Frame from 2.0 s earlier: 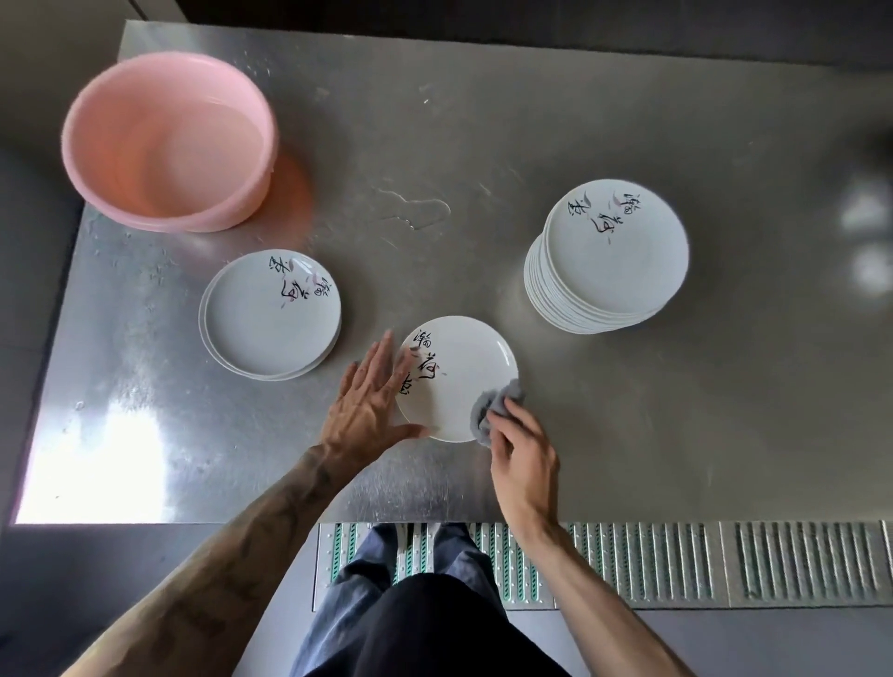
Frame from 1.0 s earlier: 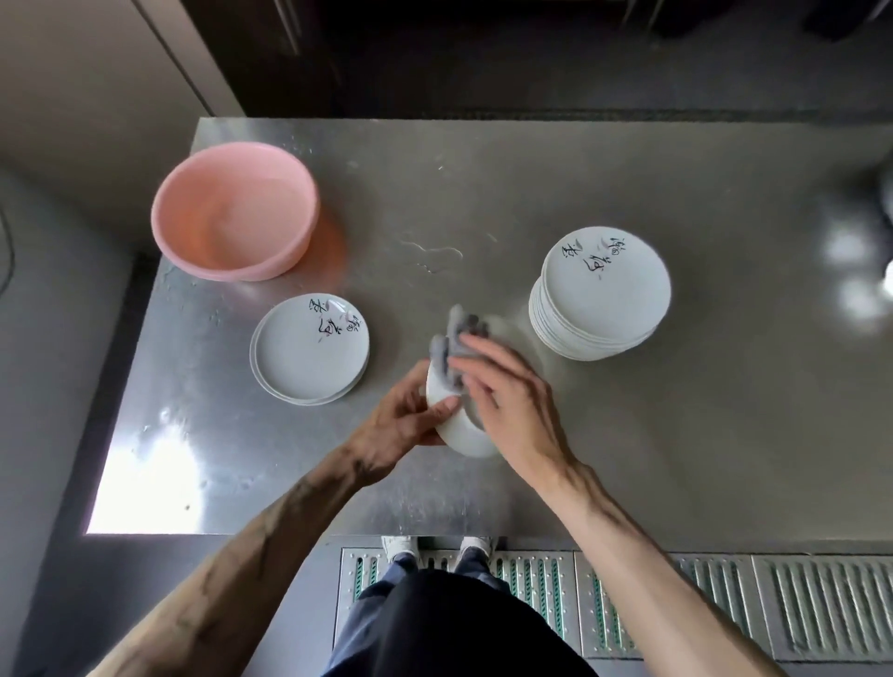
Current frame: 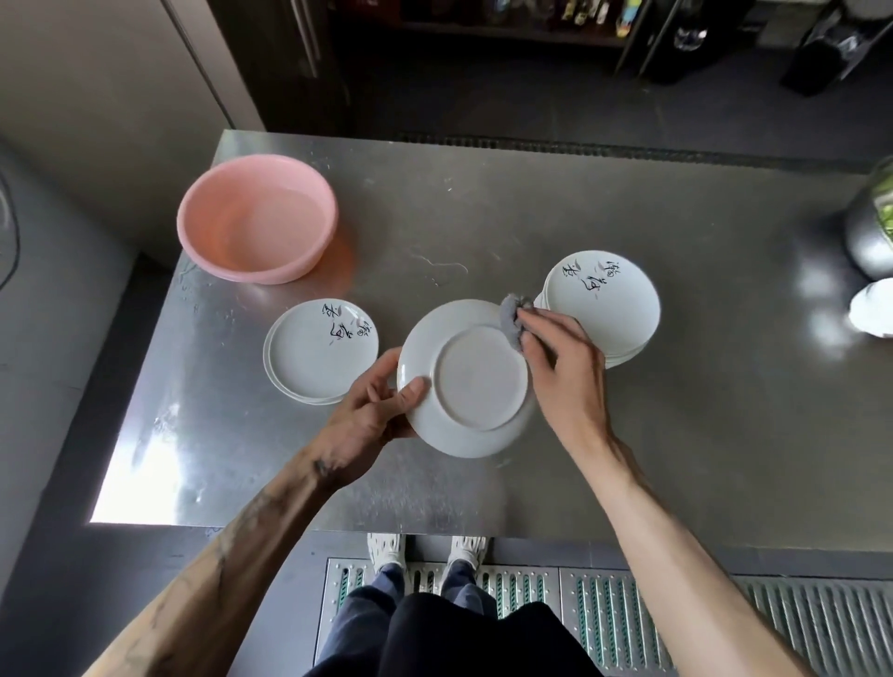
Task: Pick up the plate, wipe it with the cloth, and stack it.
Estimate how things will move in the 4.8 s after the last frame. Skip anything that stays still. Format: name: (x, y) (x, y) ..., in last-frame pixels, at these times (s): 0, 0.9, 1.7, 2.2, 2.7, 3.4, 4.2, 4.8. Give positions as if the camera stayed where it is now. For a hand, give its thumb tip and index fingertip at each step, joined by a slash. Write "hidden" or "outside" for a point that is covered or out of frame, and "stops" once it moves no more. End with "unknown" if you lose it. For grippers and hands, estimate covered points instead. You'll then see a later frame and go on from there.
gray cloth: (513, 318) (445, 334) (502, 342) (490, 357) (476, 355) (516, 303) (468, 360) (561, 305)
white plate with calligraphy: (470, 377) (469, 369) (454, 360) (448, 342) (445, 326) (456, 336) (455, 326) (502, 342)
left hand: (428, 381)/(435, 355) (428, 377)/(437, 349) (416, 371)/(425, 339) (411, 358)/(411, 325) (415, 348)/(414, 323) (417, 352)/(421, 321) (417, 341)/(424, 315) (474, 350)/(484, 330)
right hand: (535, 336)/(525, 310) (463, 367)/(446, 336) (515, 370)/(502, 339) (502, 387)/(492, 355) (479, 390)/(472, 353) (533, 324)/(524, 298) (486, 395)/(471, 367) (559, 287)/(550, 294)

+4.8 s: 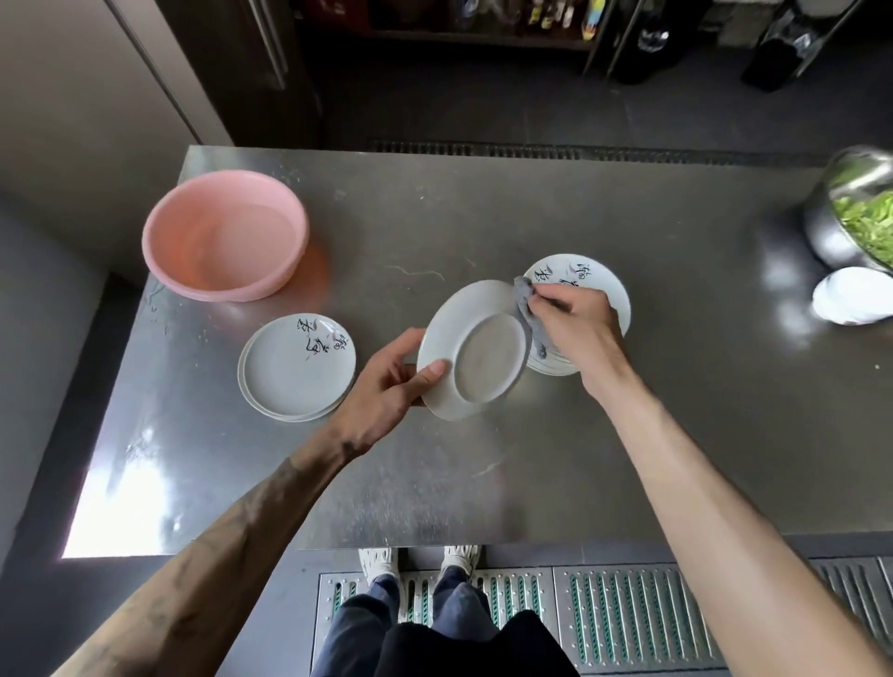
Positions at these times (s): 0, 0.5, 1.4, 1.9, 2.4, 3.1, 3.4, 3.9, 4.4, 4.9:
gray cloth: (530, 311) (597, 288) (640, 300) (590, 302) (432, 347) (433, 369) (434, 386) (445, 389) (405, 410) (440, 401)
white plate with calligraphy: (474, 350) (540, 317) (577, 303) stops
white plate with calligraphy: (300, 364) (300, 364) (300, 364) (300, 364) (300, 364) (320, 367) (407, 400) (443, 422) stops
left hand: (445, 362)/(455, 340) (520, 339)/(526, 325) (553, 345)/(524, 277) (498, 345)/(475, 305) (281, 391)/(260, 365) (268, 387)/(275, 364) (355, 406)/(371, 384) (409, 456)/(396, 390) (420, 465)/(391, 388) (421, 467)/(393, 387)
right hand: (527, 293)/(520, 300) (597, 296)/(593, 290) (633, 312)/(635, 293) (599, 310)/(596, 290) (441, 354)/(431, 339) (444, 375)/(436, 358) (448, 399)/(437, 382) (441, 409)/(446, 389) (406, 424)/(401, 406) (439, 424)/(437, 405)

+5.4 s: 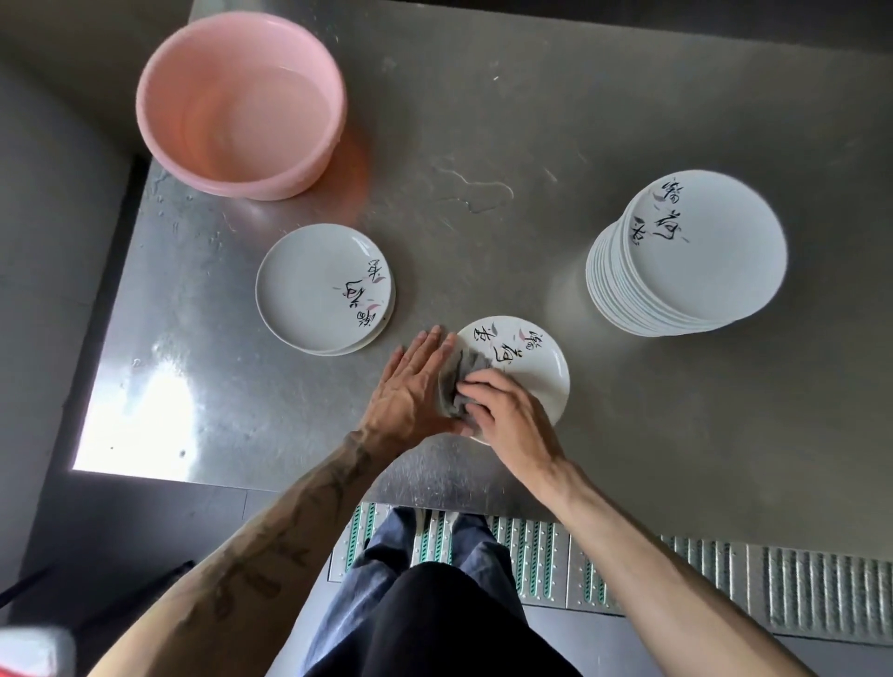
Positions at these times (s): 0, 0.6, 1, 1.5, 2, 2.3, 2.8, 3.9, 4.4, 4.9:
gray cloth: (463, 384) (471, 390) (478, 398) (528, 389) (477, 334) (534, 338) (480, 390) (542, 355) (538, 376) (558, 390)
left hand: (475, 432)/(445, 333) (477, 430)/(443, 328) (472, 431)/(442, 328) (469, 429)/(447, 325) (471, 424)/(448, 321) (473, 423)/(448, 320) (480, 428)/(449, 323) (481, 422)/(448, 323) (481, 422)/(447, 324) (479, 421)/(496, 358)
right hand: (472, 405)/(461, 386) (486, 420)/(469, 400) (495, 427)/(474, 406) (545, 429)/(526, 399) (501, 358)/(477, 342) (550, 372)/(531, 348) (500, 419)/(478, 397) (553, 389)/(534, 367) (555, 411)/(535, 382) (572, 414)/(564, 385)

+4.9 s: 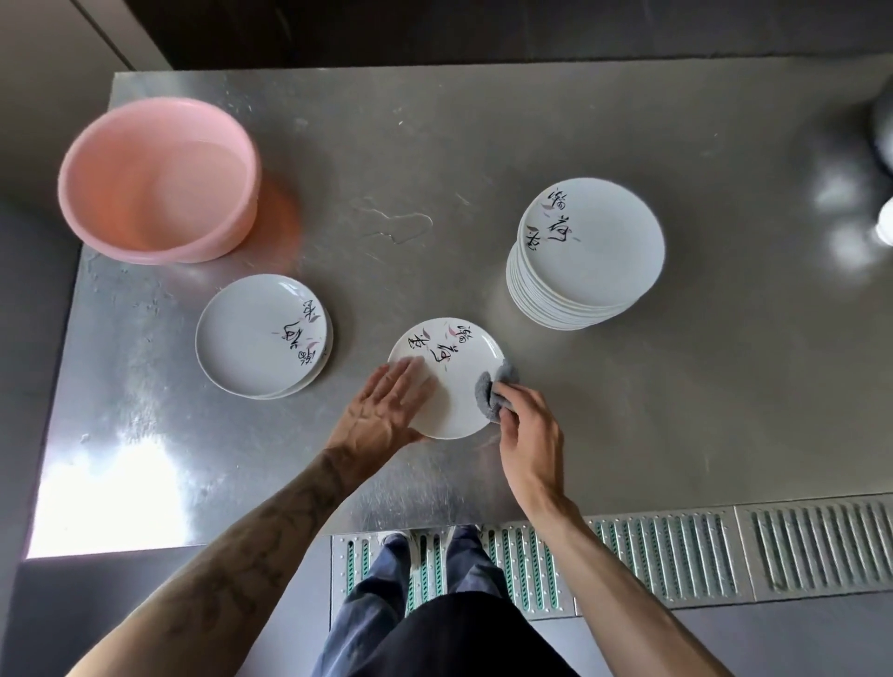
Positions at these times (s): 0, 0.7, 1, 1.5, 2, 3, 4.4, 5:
gray cloth: (493, 392) (444, 295) (440, 283) (382, 307) (398, 272) (384, 306) (440, 328) (391, 330)
white plate with calligraphy: (448, 377) (449, 369) (443, 374) (434, 367) (431, 364) (405, 330) (388, 307) (384, 282)
left hand: (428, 435)/(433, 373) (415, 379)/(425, 367) (392, 373)/(408, 358) (375, 374)/(394, 348) (370, 363)/(391, 338) (345, 343)/(365, 317) (325, 331)/(342, 300) (345, 322)/(354, 308)
right hand: (508, 413)/(496, 386) (475, 326)/(447, 292) (469, 312)/(447, 281) (427, 342)/(384, 310) (439, 312)/(405, 270) (416, 346)/(378, 307) (459, 365)/(437, 323) (403, 382)/(384, 337)

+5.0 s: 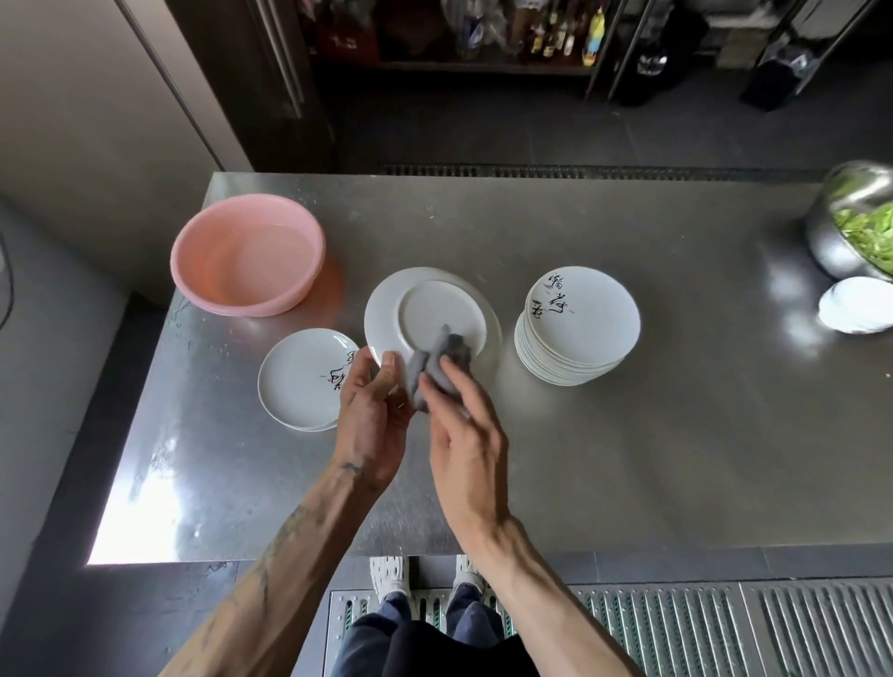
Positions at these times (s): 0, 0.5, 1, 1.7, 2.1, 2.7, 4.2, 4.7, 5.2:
gray cloth: (437, 367) (503, 328) (411, 334) (565, 324) (629, 297) (652, 311) (471, 390) (475, 405) (465, 411)
white plate with calligraphy: (433, 334) (443, 357) (456, 378) (509, 334) (553, 303) (584, 304) (586, 313) stops
white plate with calligraphy: (311, 378) (311, 378) (311, 378) (311, 378) (311, 378) (311, 378) (311, 378) (311, 378) (430, 425)
left hand: (403, 361)/(411, 351) (395, 373)/(406, 357) (416, 378)/(428, 369) (482, 350)/(488, 350) (536, 332)/(551, 315) (553, 347)/(538, 290) (281, 387)/(263, 367) (261, 387)/(257, 374) (379, 427)/(380, 411)
right hand: (443, 405)/(432, 372) (521, 347)/(509, 322) (437, 354)/(411, 338) (554, 279)/(557, 301) (618, 296)/(623, 297) (640, 326)/(646, 304) (475, 390)/(470, 374) (478, 407)/(475, 387) (473, 428)/(466, 405)

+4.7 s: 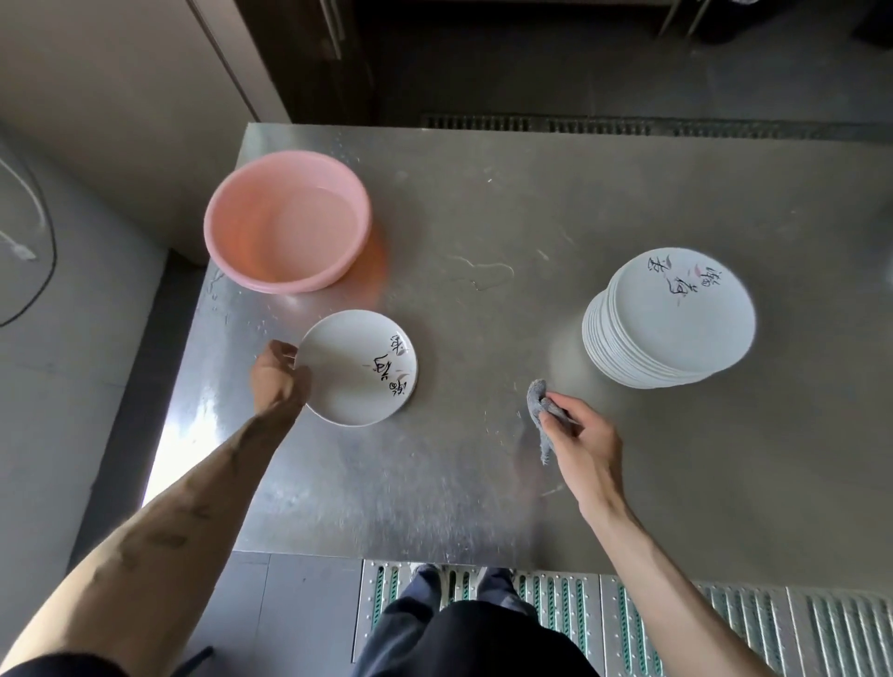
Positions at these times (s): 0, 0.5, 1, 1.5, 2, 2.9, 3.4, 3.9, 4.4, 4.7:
gray cloth: (543, 413) (528, 417) (500, 389) (462, 427) (466, 400) (484, 394) (474, 439) (502, 451) (506, 393) (533, 440)
white plate with calligraphy: (354, 367) (486, 427) (506, 429) stops
left hand: (301, 373)/(297, 358) (428, 425)/(429, 406) (483, 469)/(449, 393) (486, 477)/(445, 388) (487, 481)/(445, 388) (489, 481)/(447, 386) (490, 483)/(446, 387) (485, 485)/(447, 386) stops
right hand: (545, 415)/(544, 394) (536, 437)/(530, 411) (497, 410)/(497, 388) (465, 451)/(451, 435) (464, 429)/(453, 412) (490, 418)/(476, 406) (486, 468)/(470, 449) (517, 486)/(496, 467) (525, 425)/(499, 408) (547, 482)/(528, 459)

